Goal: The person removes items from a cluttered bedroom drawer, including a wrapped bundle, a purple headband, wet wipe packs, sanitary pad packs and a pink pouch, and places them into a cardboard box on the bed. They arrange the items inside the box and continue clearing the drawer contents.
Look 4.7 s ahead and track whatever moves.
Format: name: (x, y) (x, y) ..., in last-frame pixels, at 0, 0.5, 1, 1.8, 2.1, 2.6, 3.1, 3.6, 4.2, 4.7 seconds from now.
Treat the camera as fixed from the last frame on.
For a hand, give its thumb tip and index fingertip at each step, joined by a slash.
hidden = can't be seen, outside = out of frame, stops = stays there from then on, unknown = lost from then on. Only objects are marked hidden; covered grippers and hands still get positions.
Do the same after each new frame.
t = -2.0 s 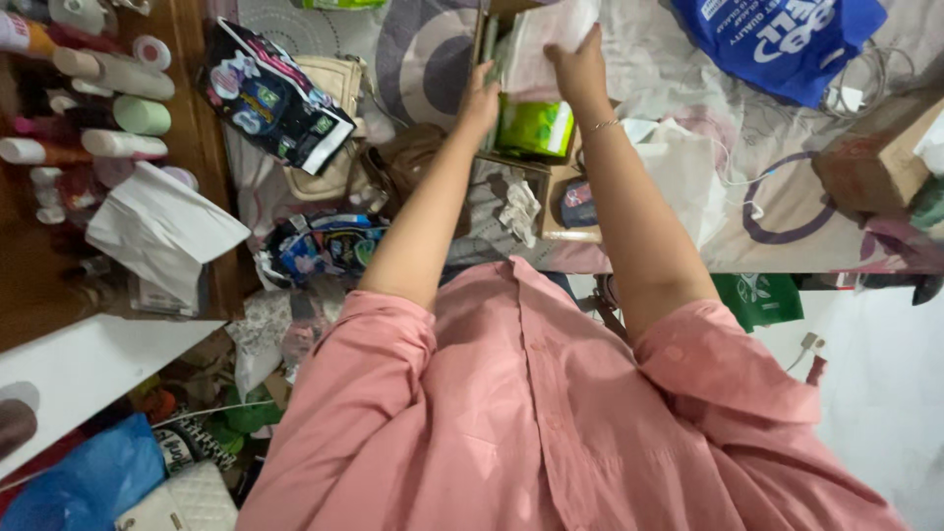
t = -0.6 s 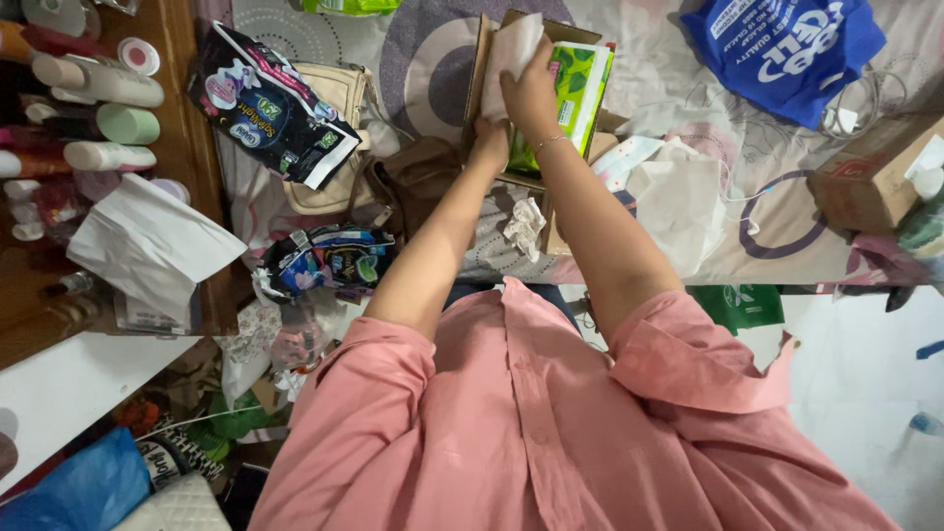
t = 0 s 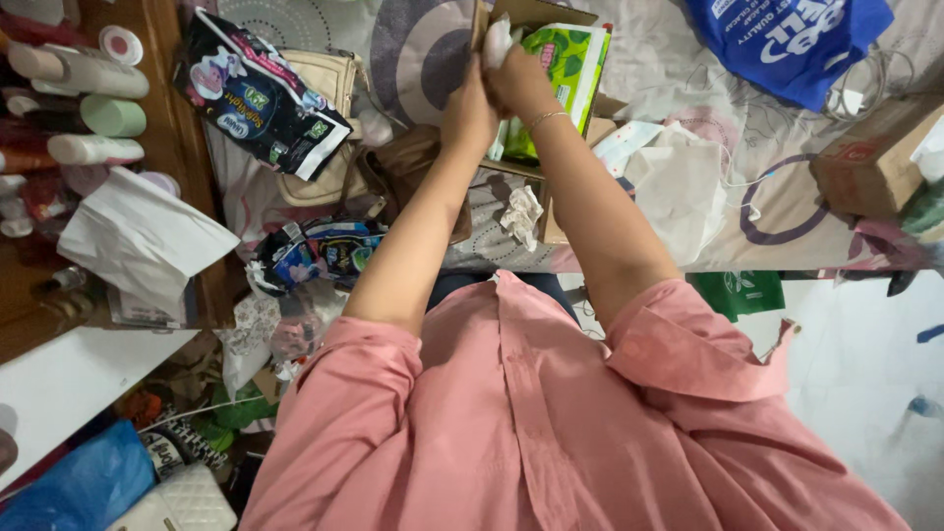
open cardboard box: (543, 89) (540, 84) (546, 80) (529, 114) stops
pale pink pad bundle: hidden hidden hidden hidden hidden (453, 19) (532, 58) (531, 70) (561, 54) (568, 73)
left hand: (507, 87)/(479, 25) (477, 43)/(480, 9) (491, 58)/(487, 45) (333, 94)/(334, 80) (350, 89)/(348, 77) (426, 3)/outside outside (536, 11)/outside (564, 6)/outside (553, 24)/outside
right hand: (459, 44)/(502, 41) (458, 50)/(492, 67) (465, 59)/(482, 68) (333, 125)/(338, 120) (354, 156)/(371, 133) outside unknown

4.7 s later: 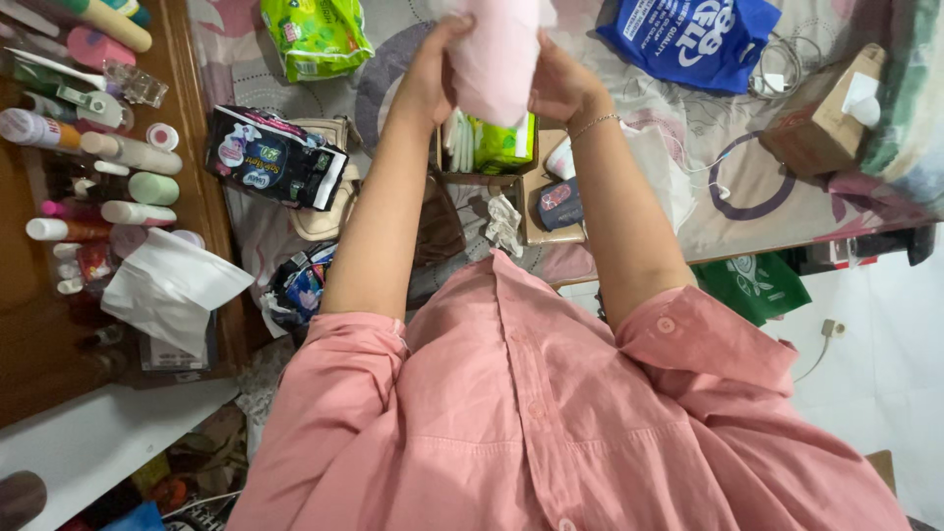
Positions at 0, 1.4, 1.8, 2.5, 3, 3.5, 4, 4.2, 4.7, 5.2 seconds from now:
open cardboard box: (487, 142) (487, 142) (487, 142) (487, 142) (487, 142) (486, 149) (488, 110) stops
pale pink pad bundle: (496, 56) (505, 60) (623, 147) (780, 323) (703, 216) (515, 131) (465, 148) (461, 150) (522, 73) (526, 54)
green wet wipe pack: (504, 143) (504, 143) (504, 143) (504, 143) (504, 143) (504, 143) (504, 143) (504, 143) (502, 125) (503, 116)
left hand: (469, 12)/(494, 1) (487, 15)/outside (635, 112)/(631, 111) (813, 314)/(792, 283) (737, 176)/(717, 159) (490, 132)/(478, 117) (464, 167)/(460, 172) (456, 166)/(452, 167) (492, 129)/(470, 132) (498, 131)/(488, 122)
right hand: (526, 9)/(473, 19) (535, 50)/(548, 44) (665, 138)/(669, 140) (818, 353)/(802, 359) (720, 212)/(726, 194) (501, 128)/(517, 94) (480, 159)/(475, 135) (479, 157)/(469, 140) (507, 73)/(524, 34) (506, 53)/(516, 23)

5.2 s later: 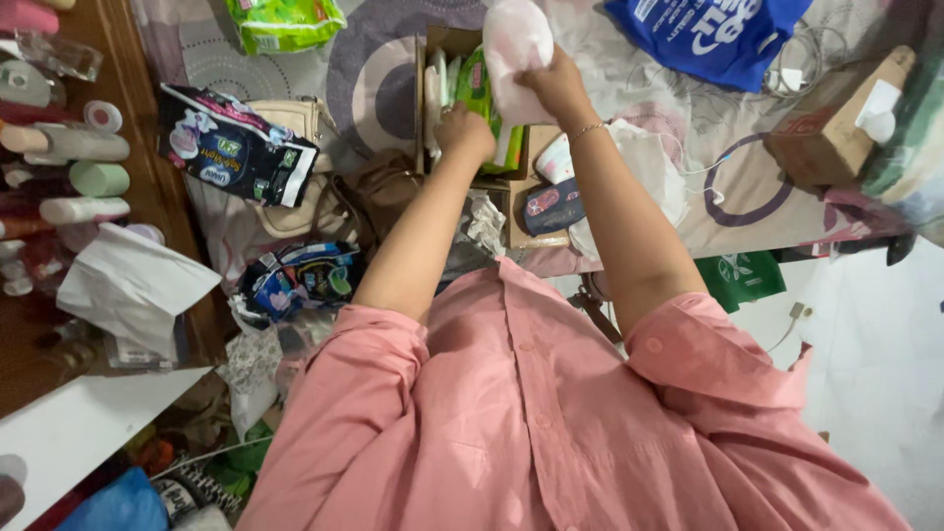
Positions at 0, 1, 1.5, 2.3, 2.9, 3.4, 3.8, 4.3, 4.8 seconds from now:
pale pink pad bundle: (518, 62) (472, 23) (478, 21) (464, 83) (449, 109) (450, 103) (446, 98) (444, 86) (443, 73)
white and green pad stack: hidden hidden hidden (388, 71) (384, 45) (392, 45) (399, 33) (426, 53) (471, 111)
left hand: (483, 133)/(473, 119) (452, 91)/(428, 61) (456, 74)/(435, 54) (333, 31)/(363, 43) outside/(362, 13) outside/(383, 27) outside/(379, 23) (402, 9)/(396, 33) (431, 112)/(421, 74)
right hand: (494, 61)/(509, 21) (457, 28)/outside (459, 22)/outside (438, 92)/outside (420, 69)/(424, 35) (410, 84)/(418, 67) (424, 84)/(427, 64) (407, 56)/(406, 25) (437, 113)/(502, 61)

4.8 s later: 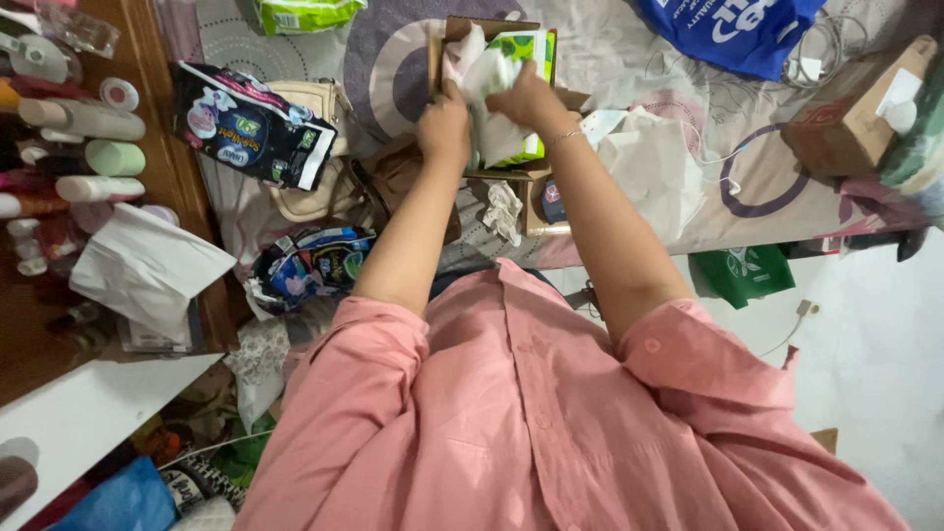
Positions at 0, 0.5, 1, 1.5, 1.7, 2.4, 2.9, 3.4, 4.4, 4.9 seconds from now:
white and green pad stack: (494, 91) (478, 75) (478, 107) (472, 108) (472, 109) (477, 118) (487, 128) (495, 120) (480, 127) (480, 127)
black sanitary pad pack: (254, 127) (254, 127) (254, 127) (254, 127) (254, 127) (254, 127) (254, 127) (254, 127) (248, 124) (239, 109)
left hand: (452, 93)/(444, 53) (454, 83)/(436, 28) (442, 84)/(417, 58) (446, 94)/(441, 81) (448, 99)/(436, 92) (460, 83)/(442, 70) (496, 178)/(497, 62) (512, 158)/(477, 63) (303, 161)/(293, 164) (225, 131)/(284, 136)
right hand: (461, 92)/(526, 41) (465, 102)/(517, 76) (465, 117)/(507, 84) (452, 114)/(495, 78) (442, 115)/(505, 73) (459, 118)/(494, 44) (483, 127)/(489, 89) (490, 96)/(490, 61) (241, 127)/(292, 69) (245, 133)/(258, 128)

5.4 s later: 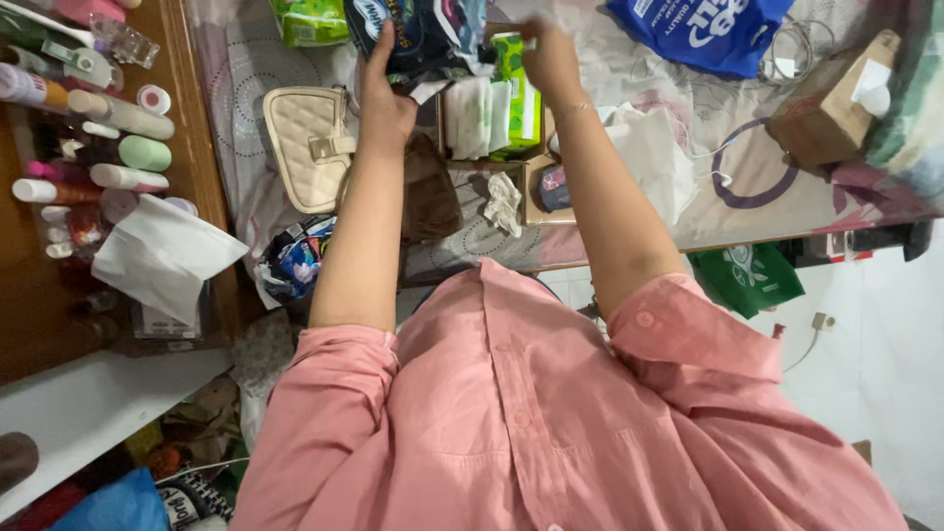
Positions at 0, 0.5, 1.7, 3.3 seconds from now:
black sanitary pad pack: (417, 30) (493, 78) (518, 98) (486, 107)
left hand: (386, 4)/outside (465, 59)/(464, 39) (517, 93)/(472, 50) (262, 169)/(253, 161)

